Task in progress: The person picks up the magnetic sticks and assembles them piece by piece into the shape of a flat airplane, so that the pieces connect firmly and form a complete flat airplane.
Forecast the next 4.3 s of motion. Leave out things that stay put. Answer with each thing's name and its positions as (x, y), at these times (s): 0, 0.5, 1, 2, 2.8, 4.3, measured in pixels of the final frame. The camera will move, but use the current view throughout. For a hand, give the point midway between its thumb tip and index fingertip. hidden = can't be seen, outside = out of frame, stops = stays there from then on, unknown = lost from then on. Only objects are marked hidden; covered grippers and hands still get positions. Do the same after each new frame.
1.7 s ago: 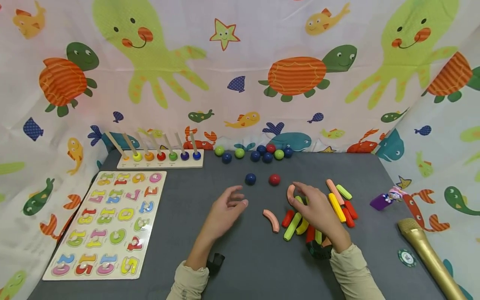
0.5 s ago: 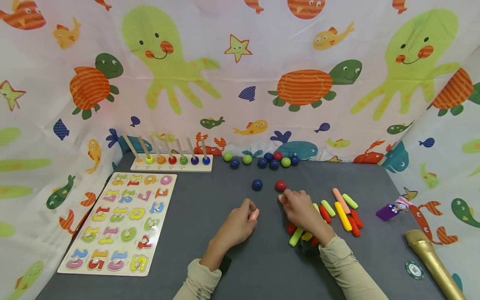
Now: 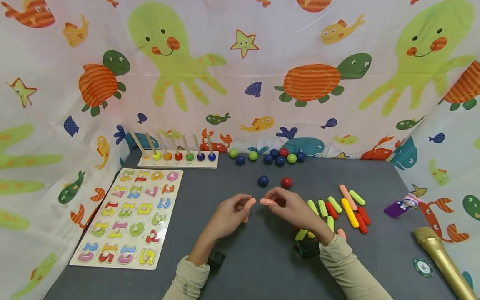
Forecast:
pink curved magnetic stick: (248, 206) (244, 215) (234, 226) (218, 226) (214, 230) (208, 232)
pink curved magnetic stick: (268, 203) (258, 205) (246, 204) (220, 201) (214, 206) (209, 205)
short red magnetic stick: (300, 219) (300, 219) (300, 219) (296, 220) (241, 203) (224, 201)
left hand: (255, 203) (254, 208) (241, 211) (222, 204) (218, 207) (212, 207)
right hand: (267, 202) (259, 205) (249, 204) (298, 221) (243, 205) (316, 231)

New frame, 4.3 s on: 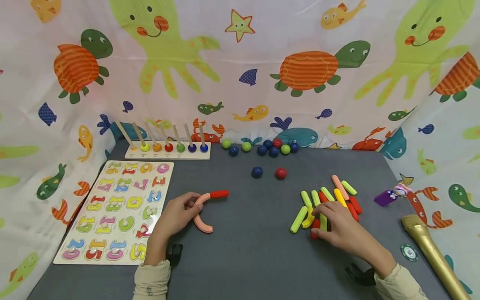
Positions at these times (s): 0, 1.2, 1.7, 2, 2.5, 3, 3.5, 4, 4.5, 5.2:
pink curved magnetic stick: (202, 226) (202, 225) (202, 225) (202, 223) (188, 217) (187, 218) (189, 216) (189, 218) (191, 219) hidden
pink curved magnetic stick: (203, 198) (202, 198) (203, 198) (201, 197) (187, 192) (191, 191) hidden hidden hidden (190, 194)
short red magnetic stick: (219, 194) (219, 195) (219, 194) (219, 193) (204, 188) stops
short red magnetic stick: (315, 229) (250, 232) (220, 228) (220, 227) (208, 218) stops
red magnetic ball: (281, 173) (281, 173) (281, 173) (281, 173) (281, 173) (281, 173) (243, 197) (221, 187) stops
left hand: (205, 201) (205, 200) (206, 200) (204, 199) (190, 194) (199, 191) (207, 189) (207, 190) (208, 189) (211, 219)
right hand: (311, 223) (252, 234) (223, 230) (222, 227) (243, 201) (278, 173) (242, 196) (221, 184) (248, 154) (276, 145)

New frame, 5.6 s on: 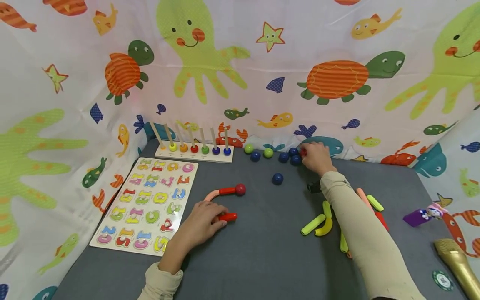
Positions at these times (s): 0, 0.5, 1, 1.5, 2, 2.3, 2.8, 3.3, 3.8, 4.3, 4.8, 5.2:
red magnetic ball: (303, 152) (283, 159) (246, 207) (245, 222) stops
short red magnetic stick: (347, 212) (347, 212) (347, 212) (347, 212) (347, 211) (347, 210) (347, 208) (313, 190) (259, 186) (243, 179) (245, 179) (246, 178)
left hand: (230, 218) (231, 217) (233, 213) (232, 217) (233, 217) (231, 197) (232, 188) (235, 190) (237, 192) (235, 194) (237, 190) (246, 184)
right hand: (303, 151) (283, 160) (246, 206) (258, 197) (312, 185) (336, 198) (343, 207) (312, 188) (259, 182) (245, 176) (248, 174) (253, 171)

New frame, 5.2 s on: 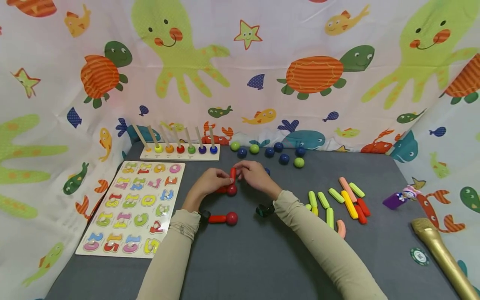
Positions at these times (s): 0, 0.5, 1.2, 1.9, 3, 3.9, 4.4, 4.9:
blue magnetic ball: (267, 172) (265, 168) (233, 162) (231, 167) stops
yellow curved magnetic stick: (315, 211) hidden hidden hidden (300, 198) (280, 170) (250, 158) (240, 159)
long green magnetic stick: (307, 208) (307, 208) (307, 208) (307, 208) (283, 196) (273, 181) stops
right hand: (240, 168) (264, 168) (236, 156) (246, 170) (301, 199) (284, 170) (255, 155) (243, 155)

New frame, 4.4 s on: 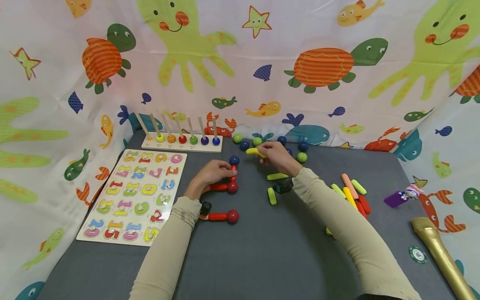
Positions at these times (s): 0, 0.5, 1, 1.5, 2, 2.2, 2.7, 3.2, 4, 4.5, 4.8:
blue magnetic ball: (234, 160) (234, 161) (236, 163) (238, 166) (237, 166) (237, 166) (238, 167) (238, 168) (237, 168) (236, 169) (232, 170)
yellow curved magnetic stick: (255, 152) (244, 153) (244, 154) (246, 154) (247, 154) (247, 154) (248, 155) (247, 154) (247, 155) (247, 158) (244, 159)
blue magnetic ball: (287, 153) (287, 153) (287, 153) (287, 153) (287, 153) (286, 154) (282, 155) (260, 152) (259, 155) (259, 159) (256, 162)
left hand: (237, 172) (237, 173) (236, 165) (242, 160) (241, 160) (242, 160) (242, 160) (244, 162) (242, 163) (244, 160) (240, 162)
right hand: (258, 149) (246, 149) (248, 150) (254, 149) (271, 166) (278, 159) (280, 157) (259, 154) (263, 152) (261, 159) (268, 168)

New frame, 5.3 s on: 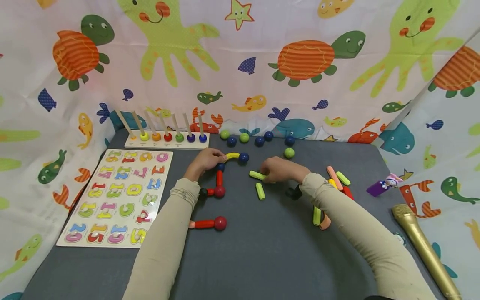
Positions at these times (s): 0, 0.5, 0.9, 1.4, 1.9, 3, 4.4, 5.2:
long green magnetic stick: (259, 176) (248, 169) (247, 173) stops
short green magnetic stick: (260, 191) (260, 190) (260, 190) (258, 188) (274, 176) hidden (276, 167) (276, 167)
blue magnetic ball: (259, 142) (259, 142) (259, 142) (259, 142) (259, 142) (261, 161) (259, 201) (250, 191)
left hand: (228, 158) (227, 156) (228, 156) (228, 157) (228, 157) (228, 156) (251, 170) (250, 169)
right hand: (265, 179) (251, 174) (251, 177) (260, 190) (273, 172) (258, 164) (260, 197) (258, 185)

